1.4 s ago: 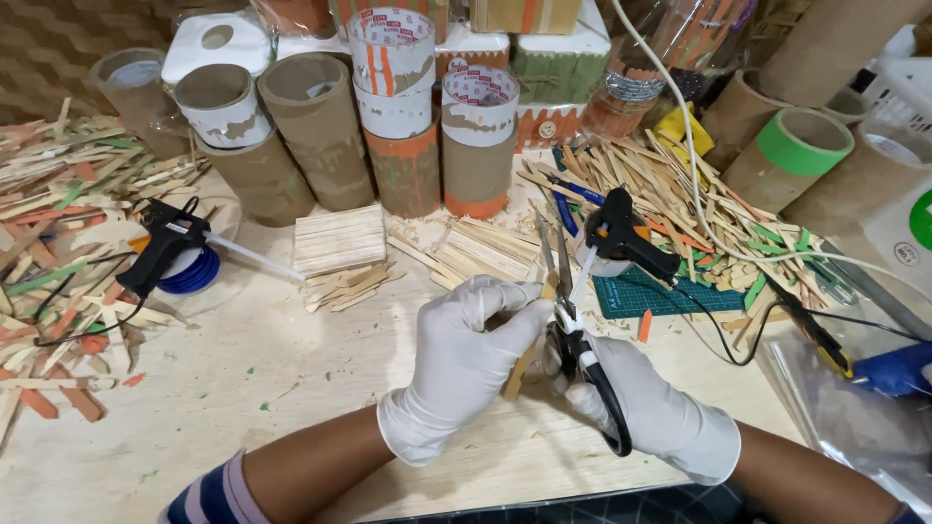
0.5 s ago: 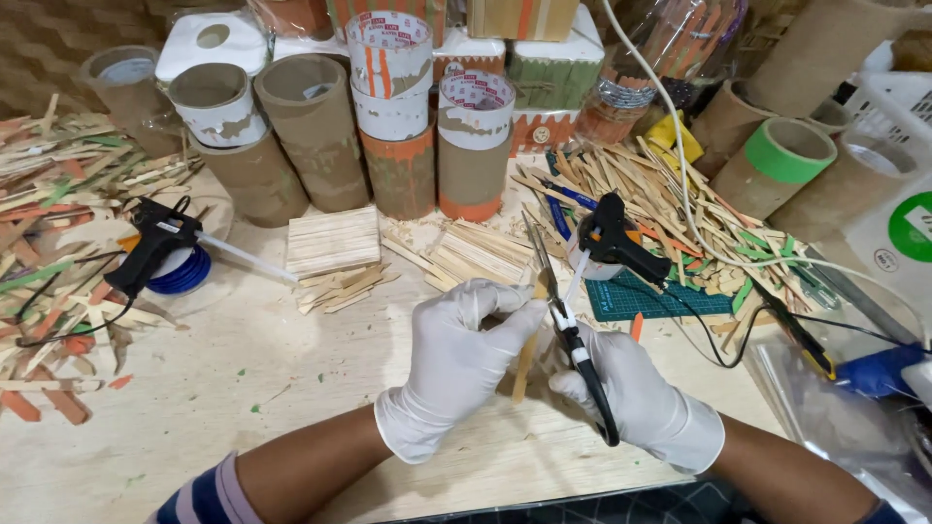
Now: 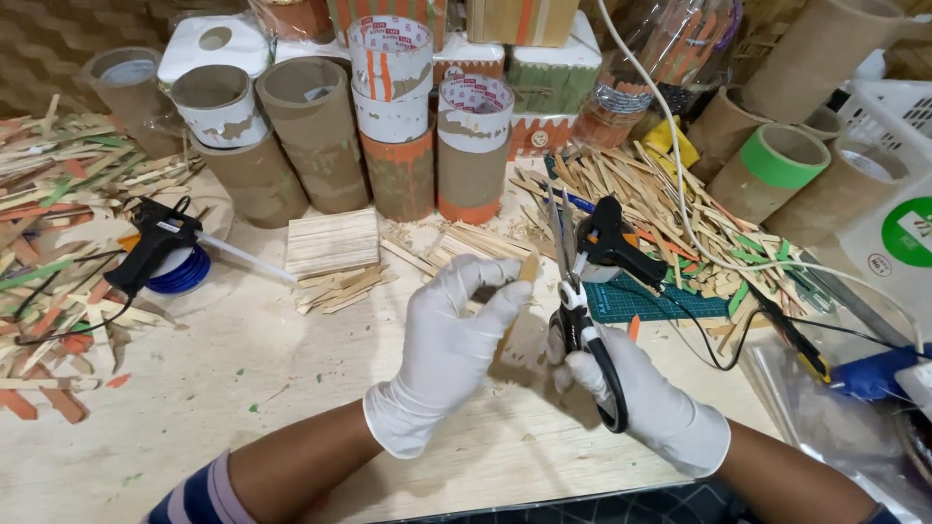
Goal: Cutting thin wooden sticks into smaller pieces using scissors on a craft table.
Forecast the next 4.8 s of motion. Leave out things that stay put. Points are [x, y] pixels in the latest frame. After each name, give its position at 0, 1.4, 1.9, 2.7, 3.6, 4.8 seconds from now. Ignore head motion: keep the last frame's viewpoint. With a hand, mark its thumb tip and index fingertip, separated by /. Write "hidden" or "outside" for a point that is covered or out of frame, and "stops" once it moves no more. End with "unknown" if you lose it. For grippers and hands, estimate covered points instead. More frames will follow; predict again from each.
black and white scissors: [574, 298] [648, 284] [582, 300] [567, 321] [567, 324] [568, 332]
thin wooden craft stick: [517, 298] [587, 319] [545, 316] [539, 331] [539, 345] [540, 333]
left hand: [524, 291]/[522, 278] [556, 362]/[582, 369] [552, 320]/[552, 317] [545, 321]/[538, 303] [551, 319]/[521, 355] [548, 322]/[545, 309]
right hand: [570, 363]/[560, 374] [576, 345]/[590, 363] [554, 361]/[561, 376] [557, 385]/[582, 380] [562, 386]/[578, 379] [572, 401]/[557, 397]

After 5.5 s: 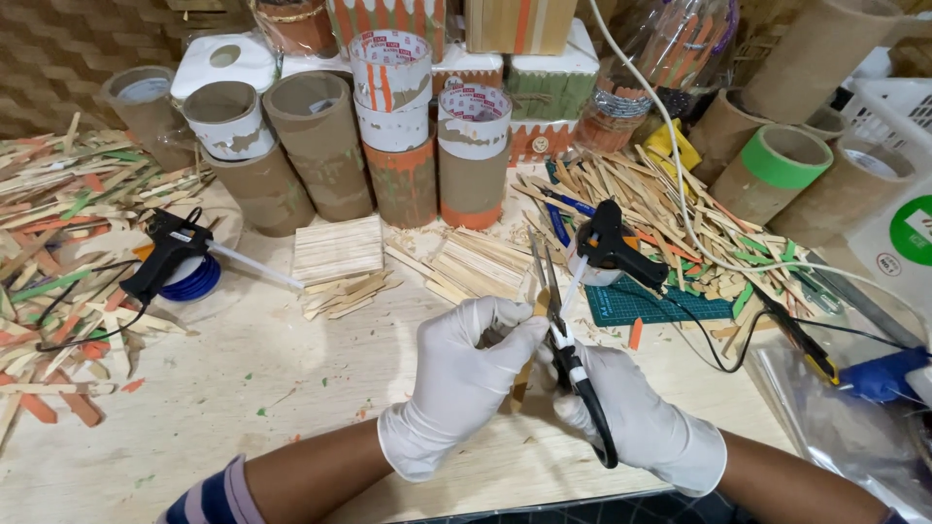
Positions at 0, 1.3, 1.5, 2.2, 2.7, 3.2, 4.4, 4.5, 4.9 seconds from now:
black and white scissors: [562, 336] [516, 336] [495, 365] [495, 371] [489, 286] [487, 308] [479, 309] [478, 308] [474, 318]
thin wooden craft stick: [530, 346] [392, 288] [388, 301] [434, 335] [432, 249] [449, 271] [447, 273] [447, 270] [437, 285]
left hand: [541, 323]/[536, 318] [393, 281]/[399, 277] [390, 306]/[401, 293] [418, 355]/[420, 315] [420, 256]/[429, 244] [435, 302]/[441, 279] [432, 303]/[439, 283] [430, 301]/[437, 282] [402, 281]/[410, 291]
right hand: [563, 400]/[560, 390] [523, 391]/[516, 407] [515, 401]/[503, 433] [499, 429]/[514, 430] [494, 336]/[501, 335] [487, 359]/[504, 354] [482, 367]/[502, 382] [482, 365]/[503, 383] [480, 368]/[495, 387]

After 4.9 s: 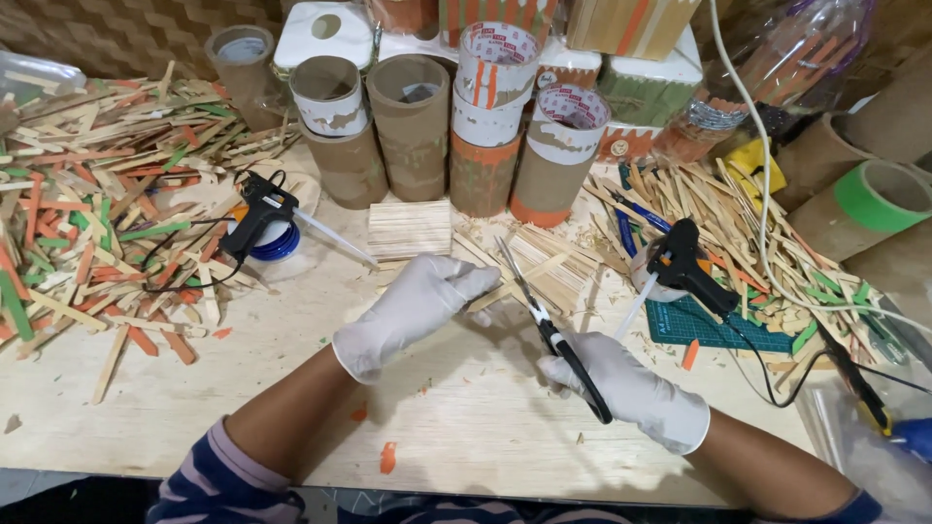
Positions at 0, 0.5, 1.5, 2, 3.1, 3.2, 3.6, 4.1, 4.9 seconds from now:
black and white scissors: [540, 316] [534, 323] [536, 325] [536, 326] [530, 334] [530, 331] [526, 333] [526, 331] [506, 365]
thin wooden craft stick: [515, 284] [515, 290] [516, 289] [515, 290] [513, 303] [512, 302] [508, 304] [500, 312] hidden
left hand: [484, 276]/[489, 286] [504, 298]/[505, 301] [504, 305]/[511, 303] [505, 305]/[510, 301] [507, 317]/[506, 325] [507, 316]/[506, 325] [502, 316]/[501, 320] [494, 319]/[498, 312] [296, 258]/[305, 255]
right hand: [541, 365]/[551, 383] [539, 375]/[551, 386] [541, 377]/[548, 385] [539, 379]/[556, 380] [553, 357]/[543, 359] [545, 389]/[542, 380] [532, 359]/[533, 368] [527, 369]/[555, 382] [508, 406]/[538, 379]

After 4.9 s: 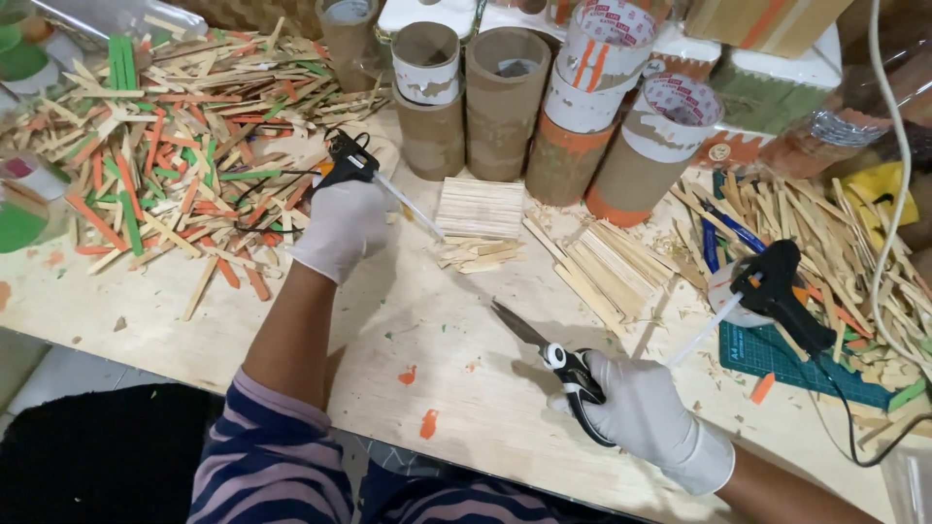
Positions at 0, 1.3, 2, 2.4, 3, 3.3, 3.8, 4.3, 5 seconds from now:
black and white scissors: [556, 358] [611, 340] [643, 322] [669, 307] [702, 296] [698, 291] [676, 297] [667, 298] [688, 295]
left hand: [368, 218]/[376, 217] [405, 244]/[402, 243] [475, 246]/[478, 227] [520, 250]/[525, 229] [570, 251]/[577, 244] [575, 254]/[585, 247] [533, 235]/[543, 232] [535, 232]/[549, 232] [563, 233]/[569, 226]
right hand: [552, 400]/[587, 379] [591, 385]/[644, 362] [622, 361]/[665, 347] [646, 352]/[690, 339] [663, 335]/[703, 326] [661, 333]/[706, 327] [653, 342]/[693, 338] [653, 345]/[691, 343] [654, 342]/[703, 334]

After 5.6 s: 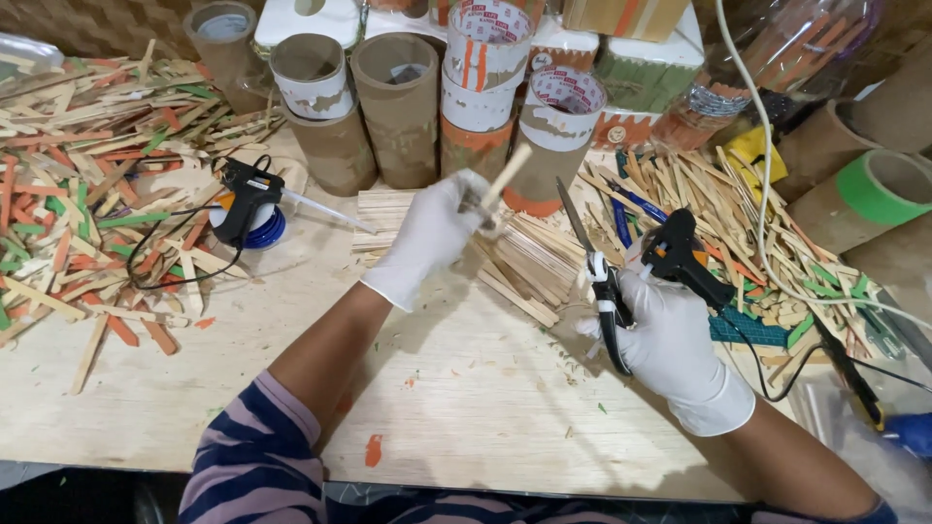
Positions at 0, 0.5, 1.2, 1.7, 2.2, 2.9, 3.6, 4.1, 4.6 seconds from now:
black and white scissors: [599, 269] [603, 255] [584, 285] [583, 288] [587, 290] [584, 296] stops
thin wooden craft stick: [499, 183] [521, 207] [549, 289] [554, 297] [554, 303] [540, 267] [553, 307] [550, 317] [553, 315]
left hand: [500, 224]/[496, 207] [524, 249]/[531, 205] [560, 278]/[559, 260] [565, 286]/[562, 263] [562, 289]/[562, 268] [538, 256]/[559, 270] [562, 292]/[555, 281] [564, 295]/[558, 291] [564, 294]/[560, 282]
right hand: [588, 313]/[623, 310] [579, 304]/[598, 302] [566, 337]/[572, 331] [567, 344]/[581, 342] [570, 346]/[593, 343] [552, 359]/[571, 347] [567, 362]/[575, 341] [565, 363]/[583, 350] [561, 362]/[576, 356]

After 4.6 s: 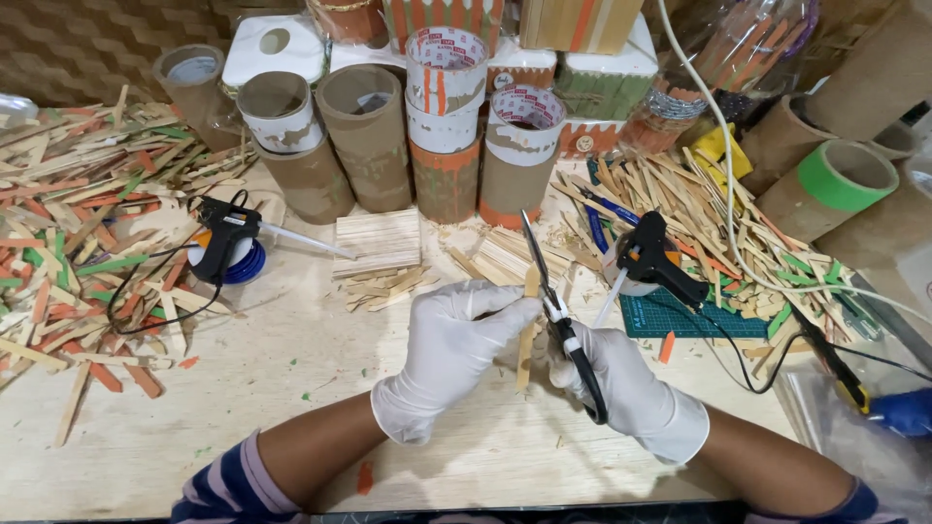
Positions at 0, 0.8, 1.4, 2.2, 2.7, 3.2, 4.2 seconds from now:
black and white scissors: [555, 309] [611, 270] [634, 267] [553, 305] [549, 310] [549, 309] [548, 319]
thin wooden craft stick: [527, 329] [539, 313] [557, 325] [521, 313] [522, 324] [523, 328] [509, 318]
left hand: [536, 307]/[531, 296] [531, 362]/[552, 358] [541, 377]/[557, 367] [526, 294]/[520, 280] [526, 304]/[520, 289] [529, 302]/[521, 288] [525, 293]/[509, 297]
right hand: [543, 373]/[558, 366] [549, 340]/[552, 332] [555, 331]/[572, 317] [540, 363]/[558, 359] [543, 370]/[563, 364] [533, 375]/[556, 370] [546, 338]/[539, 360]

